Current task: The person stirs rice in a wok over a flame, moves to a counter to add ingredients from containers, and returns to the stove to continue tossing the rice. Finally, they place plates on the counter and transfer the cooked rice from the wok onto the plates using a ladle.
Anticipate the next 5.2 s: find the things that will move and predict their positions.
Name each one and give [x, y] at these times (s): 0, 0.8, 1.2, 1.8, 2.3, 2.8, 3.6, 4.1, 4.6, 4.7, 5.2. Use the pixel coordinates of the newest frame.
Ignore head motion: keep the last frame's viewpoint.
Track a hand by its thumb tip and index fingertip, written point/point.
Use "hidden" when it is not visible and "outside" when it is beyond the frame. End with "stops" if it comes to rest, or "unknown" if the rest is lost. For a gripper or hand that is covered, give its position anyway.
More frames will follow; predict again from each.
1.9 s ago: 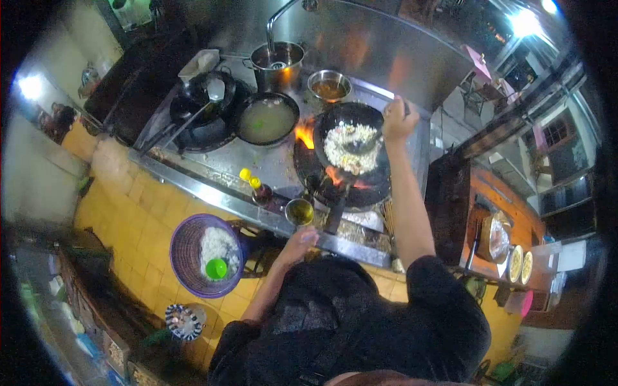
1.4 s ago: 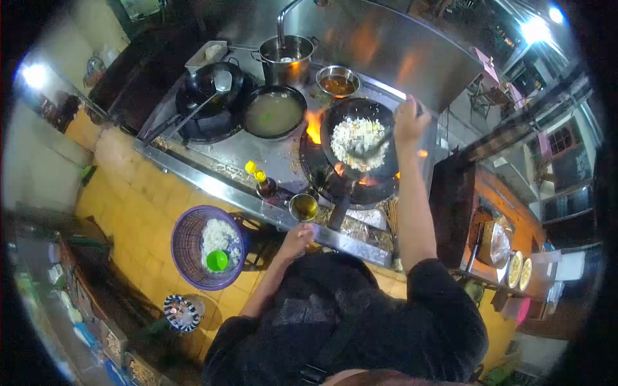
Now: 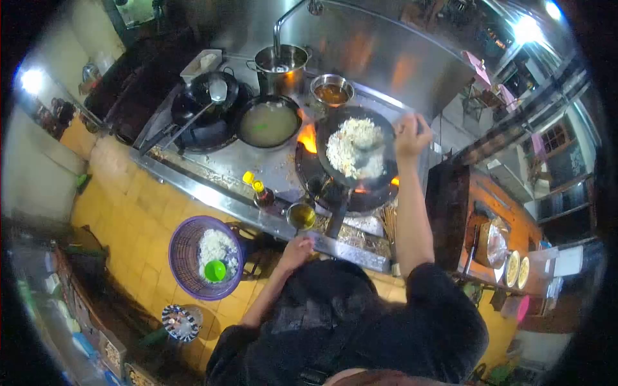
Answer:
black wok with fried rice: [355, 146] [355, 146] [355, 146] [355, 146] [355, 146] [355, 146] [355, 146] [362, 174] [364, 174] [363, 166] [362, 151]
long-handled metal ladle: [382, 137] [382, 142] [379, 137] [369, 145] [380, 144] [385, 146] [382, 139] [379, 188] [378, 200] [384, 202] [377, 183]
left hand: [310, 243]/[311, 239] [322, 241]/[318, 236] [317, 249]/[313, 242] [315, 243]/[309, 237] [326, 250]/[322, 241] [325, 248]/[322, 240] [337, 232]/[329, 218] [379, 218]/[378, 221] [370, 236]/[365, 242] [356, 218]/[353, 223] [344, 221]/[343, 223]
right hand: [409, 115]/[403, 121] [393, 125]/[392, 131] [404, 110]/[401, 121] [412, 104]/[404, 121] [403, 139]/[394, 148] [394, 132]/[391, 139] [393, 148]/[389, 145] [407, 233]/[407, 209] [407, 246]/[402, 227] [403, 246]/[399, 226] [377, 217]/[379, 215]

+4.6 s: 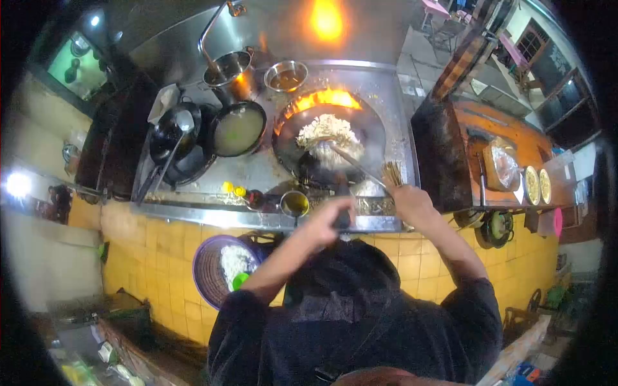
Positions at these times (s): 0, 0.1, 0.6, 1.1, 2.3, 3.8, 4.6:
black wok with fried rice: [328, 143] [330, 135] [329, 121] [332, 139] [328, 119] [328, 133] [330, 122]
long-handled metal ladle: [353, 163] [360, 163] [354, 146] [348, 152] [347, 140] [358, 146] [332, 114]
left hand: [354, 202]/[351, 208] [339, 188]/[338, 194] [336, 195]/[336, 197] [351, 182]/[350, 187] [333, 194]/[332, 195] [332, 207]/[332, 209] [145, 247]/[55, 199]
right hand: [401, 198]/[389, 180] [397, 199]/[385, 181] [366, 180]/[368, 176] [391, 185]/[392, 177] [361, 176]/[368, 177] [386, 207]/[391, 188] [331, 133]/[330, 124]

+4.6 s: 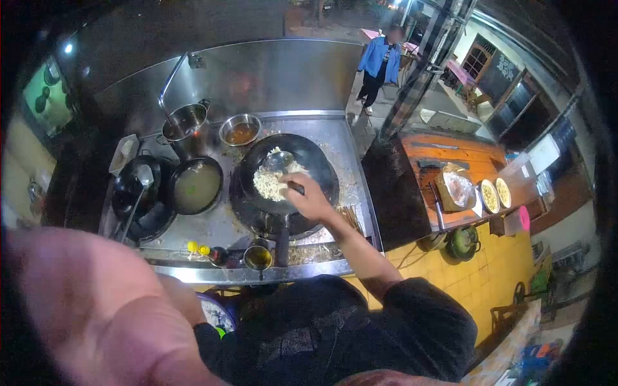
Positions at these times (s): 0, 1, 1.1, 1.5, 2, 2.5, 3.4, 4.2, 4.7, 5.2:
long-handled metal ladle: [287, 172] [299, 191] [298, 193] [301, 197] [303, 203] [302, 202] [303, 208] stops
right hand: [286, 191]/[285, 182] [339, 221]/[335, 215] [345, 218]/[341, 211] [332, 242]/[328, 238] [334, 249]/[330, 244] [335, 256]/[337, 249] [366, 277]/[364, 274] [414, 335]/[413, 336] [405, 340]/[400, 341] [443, 313]/[441, 314]

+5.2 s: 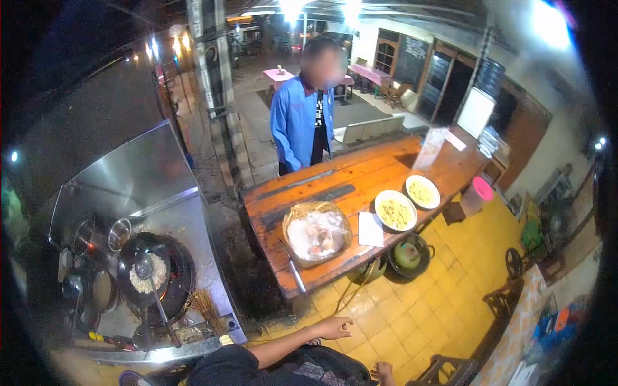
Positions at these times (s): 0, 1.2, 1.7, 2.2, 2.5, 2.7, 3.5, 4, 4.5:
left hand: [350, 335]/[350, 323] [371, 295]/[363, 288] [384, 293]/[373, 288] [393, 303]/[383, 295] [381, 301]/[369, 297] [381, 301]/[368, 297] [371, 303]/[358, 298] [370, 302]/[358, 297] [374, 305]/[362, 301]
right hand: [377, 363]/[375, 364] [386, 275]/[385, 271] [393, 276]/[393, 267] [373, 250]/[378, 236] [370, 249]/[375, 236] [365, 244]/[370, 231] [361, 254]/[361, 240] stops

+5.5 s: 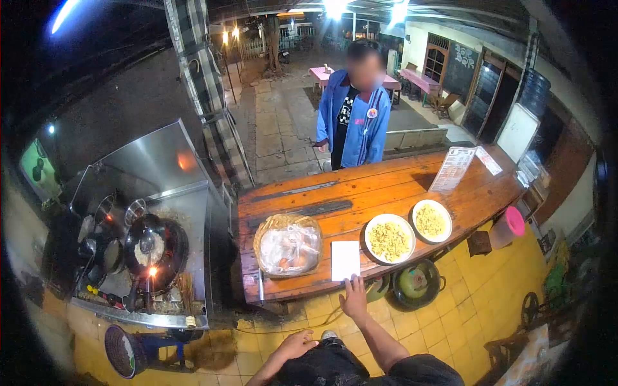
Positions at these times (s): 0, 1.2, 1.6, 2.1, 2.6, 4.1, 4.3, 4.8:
right hand: [341, 296]/[348, 279] [344, 297]/[348, 280] [344, 297]/[348, 279] [345, 296]/[348, 279] [346, 293]/[348, 279] [348, 290]/[350, 278] [341, 303]/[344, 288] [357, 285]/[369, 280]

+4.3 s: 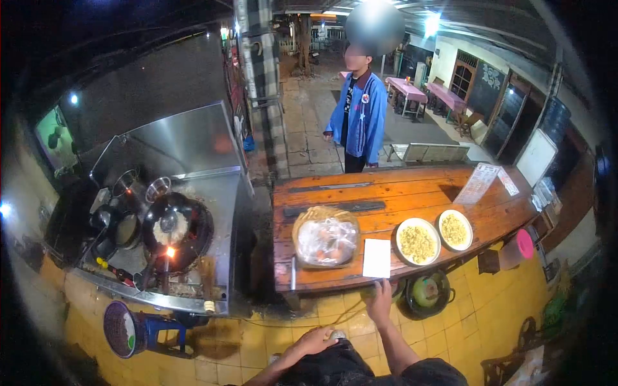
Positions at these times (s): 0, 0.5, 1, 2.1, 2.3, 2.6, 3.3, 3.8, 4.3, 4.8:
left hand: [336, 342]/[332, 330] [281, 341]/[279, 331] [362, 317]/[360, 309] [369, 345]/[372, 339] [352, 349]/[355, 340] [289, 360]/[290, 352] [225, 363]/[226, 356] [161, 335]/[162, 331] [134, 316]/[136, 313] [124, 299]/[128, 294]
right hand: [371, 298]/[377, 283] [388, 282]/[397, 278] [433, 267]/[425, 267] [413, 276]/[411, 275] [377, 299]/[380, 296] [317, 321]/[320, 317] [225, 331]/[226, 323] [174, 273]/[180, 268] [167, 264]/[174, 259] [164, 266]/[172, 263]

